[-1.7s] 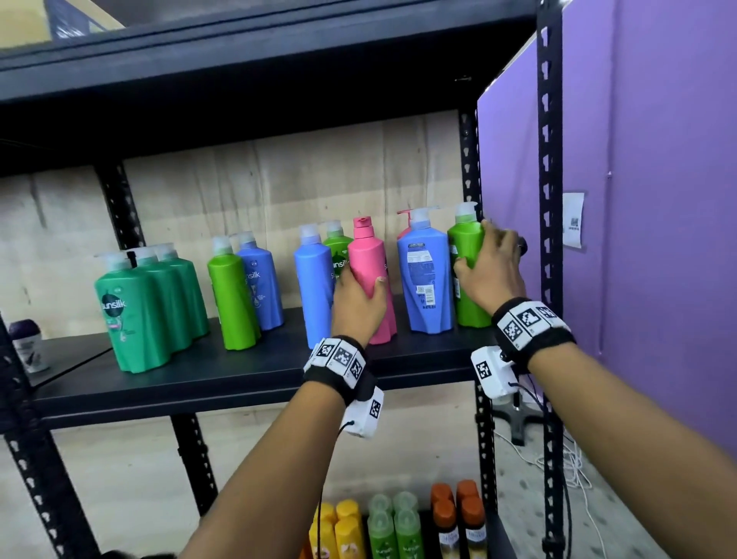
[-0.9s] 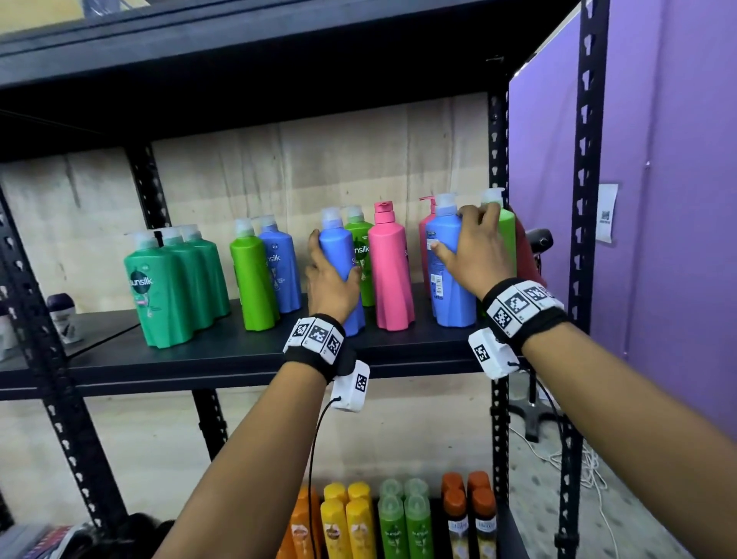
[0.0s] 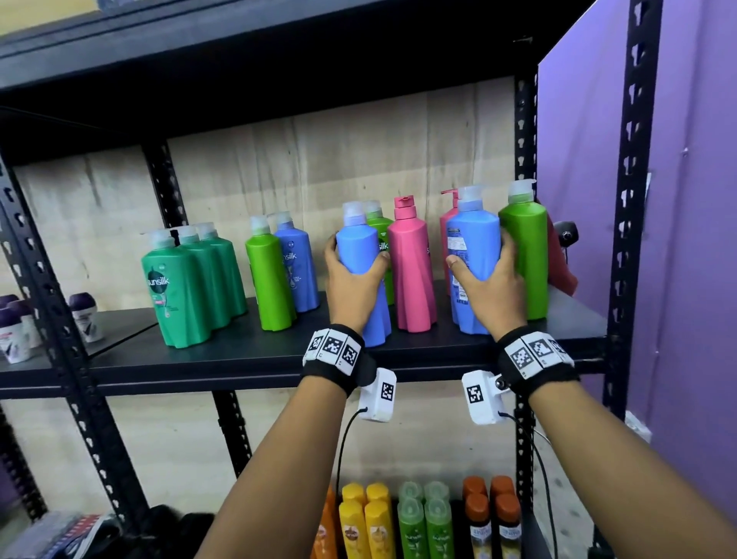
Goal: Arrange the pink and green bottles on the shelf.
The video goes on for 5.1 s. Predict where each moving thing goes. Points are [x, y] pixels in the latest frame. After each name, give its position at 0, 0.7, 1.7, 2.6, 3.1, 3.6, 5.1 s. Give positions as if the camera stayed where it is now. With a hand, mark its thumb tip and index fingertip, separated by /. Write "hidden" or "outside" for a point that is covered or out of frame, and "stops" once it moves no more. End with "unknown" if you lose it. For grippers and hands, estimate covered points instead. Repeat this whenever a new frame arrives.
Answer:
blue pump shampoo bottle: [362, 277] [327, 283] [200, 300] [217, 293] [221, 288] stops
blue pump shampoo bottle: [474, 262] [449, 266] [292, 287] [308, 276] [307, 270] [305, 271] [286, 269]
left hand: [384, 254]/[347, 236] [346, 256]/[309, 236] [219, 270]/[188, 253] [235, 270]/[204, 253] stops
right hand: [450, 259]/[495, 230] [435, 256]/[473, 232] [280, 274]/[309, 247] [296, 268]/[326, 250] [296, 263]/[331, 252] [293, 261]/[330, 244] [247, 254]/[279, 240]

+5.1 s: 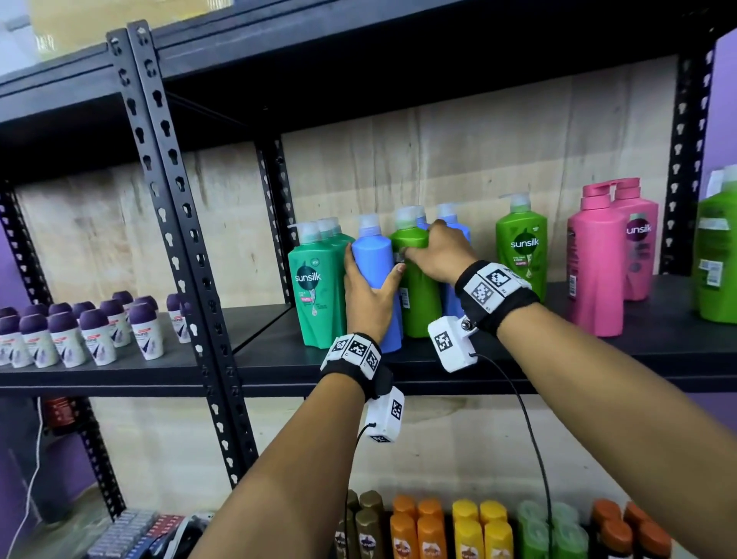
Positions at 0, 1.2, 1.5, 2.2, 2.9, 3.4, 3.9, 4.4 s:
blue pump shampoo bottle: [454, 260] [454, 260] [454, 260] [450, 268] [430, 278] [430, 280] [434, 279] [440, 279]
lime green pump shampoo bottle: [416, 275] [510, 268] [511, 268] [505, 264] stops
left hand: [399, 266]/[354, 248] [399, 276]/[354, 254] [397, 276]/[353, 256] [399, 276]/[356, 260] [400, 278]/[359, 266] [403, 282]/[368, 280] [385, 280]/[375, 278] [370, 279]/[372, 278]
right hand: [403, 248]/[429, 235] [502, 252]/[540, 223] [506, 264]/[544, 225] [439, 267]/[461, 250] [414, 257]/[450, 255] [427, 273]/[445, 275] [426, 284]/[445, 272] [427, 288]/[462, 271]

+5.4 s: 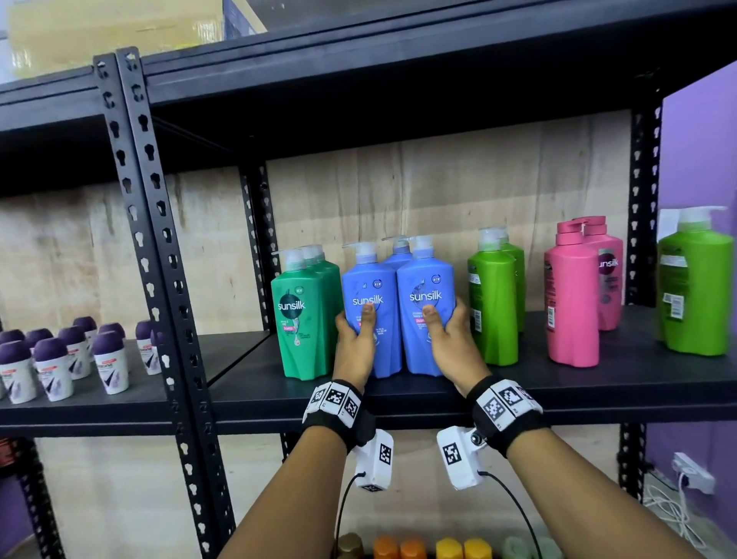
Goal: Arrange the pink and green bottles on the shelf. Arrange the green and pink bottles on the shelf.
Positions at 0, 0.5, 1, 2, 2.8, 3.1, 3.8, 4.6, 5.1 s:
blue pump shampoo bottle: [372, 312] [369, 313] [369, 313] [389, 310] [402, 307] stops
blue pump shampoo bottle: [426, 308] [412, 302] [407, 299] [417, 296] stops
left hand: [370, 300]/[360, 305] [365, 304]/[363, 308] [365, 305]/[362, 312] [388, 309]/[377, 305] [405, 324]/[397, 314] [398, 328]/[387, 323] [524, 311]/[515, 322] [594, 281]/[556, 260] [615, 257]/[562, 259]
right hand: [427, 307]/[444, 295] [403, 300]/[420, 298] [395, 296]/[421, 296] [403, 321]/[412, 315] [411, 332]/[417, 312] [425, 338]/[433, 310] [582, 323]/[574, 328] [719, 272]/[732, 243] [668, 259]/[704, 227]

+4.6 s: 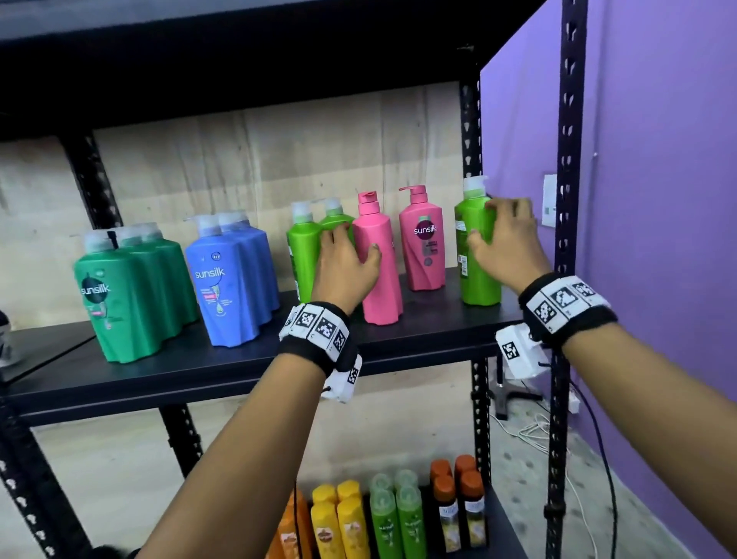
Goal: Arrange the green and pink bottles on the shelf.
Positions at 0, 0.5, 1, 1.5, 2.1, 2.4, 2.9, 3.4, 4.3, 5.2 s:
lime green pump shampoo bottle: [478, 244] [477, 244] [483, 245] [524, 224] [542, 234] [521, 234] [449, 243] [396, 263] [367, 268] [363, 268]
pink pump shampoo bottle: [377, 260] [377, 260] [382, 262] [432, 254] [454, 250] stops
left hand: [374, 247]/[351, 229] [400, 224]/[374, 228] [400, 226]/[381, 225] [455, 218]/[435, 219] [482, 212]/[447, 217] [468, 238]/[443, 227] [377, 266]/[363, 282] [314, 274]/[289, 265] [325, 282]/[292, 273] [316, 281]/[285, 281]
right hand: [473, 235]/[489, 209] [451, 224]/[487, 194] [458, 216]/[484, 204] [513, 176]/[543, 164] [533, 181]/[561, 169] [511, 183]/[538, 167] [431, 200]/[458, 181] [374, 222]/[399, 203] [359, 256]/[378, 238] [345, 273]/[382, 257]

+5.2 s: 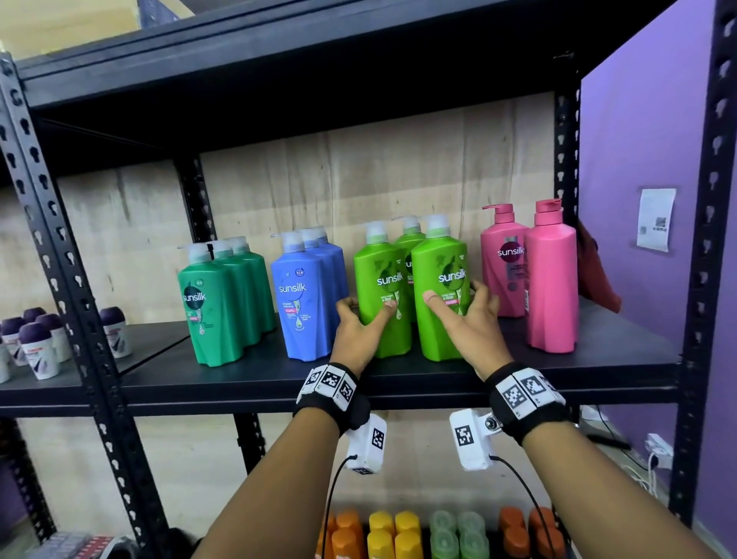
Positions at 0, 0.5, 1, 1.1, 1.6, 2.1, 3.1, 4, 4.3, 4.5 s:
left hand: [394, 302]/[361, 300] [378, 303]/[377, 304] [377, 297]/[375, 295] [376, 283]/[366, 281] [358, 216]/[375, 230] [351, 223]/[369, 236] [351, 222]/[354, 220] [400, 309]/[377, 301] stops
right hand: [426, 296]/[464, 281] [419, 303]/[458, 289] [417, 305]/[461, 287] [419, 300]/[461, 286] [450, 279]/[461, 284] [455, 277]/[460, 282] [454, 276]/[460, 285] [415, 214]/[421, 226] stops

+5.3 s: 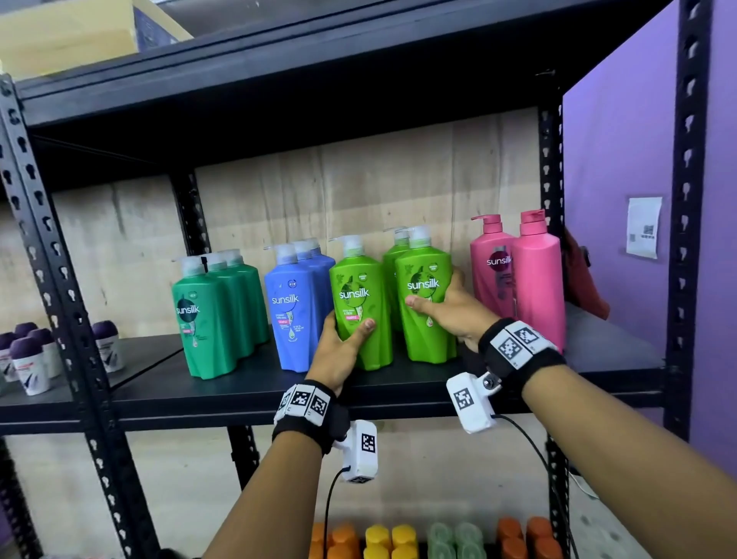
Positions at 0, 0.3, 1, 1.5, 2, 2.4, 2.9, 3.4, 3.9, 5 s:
lime green pump shampoo bottle: [360, 305] [360, 305] [385, 298] [401, 291] [403, 290] [403, 290] [396, 289] hidden hidden hidden
lime green pump shampoo bottle: [426, 297] [413, 294] [443, 299] [444, 300] [444, 299] [444, 300] [434, 301] [402, 303] stops
left hand: [371, 323]/[354, 310] [370, 321]/[353, 310] [397, 319]/[371, 291] [415, 309]/[378, 275] [416, 307]/[388, 283] [415, 306]/[385, 281] [392, 279]/[392, 290] [390, 310]/[394, 307] [394, 320]/[393, 302] [406, 334]/[401, 339]
right hand: [405, 299]/[439, 269] [395, 296]/[427, 276] [425, 301]/[458, 275] [426, 305]/[458, 277] [428, 306]/[457, 280] [431, 309]/[460, 280] [438, 322]/[452, 290] [406, 328]/[425, 307] [410, 325]/[428, 305] [440, 335]/[440, 336]

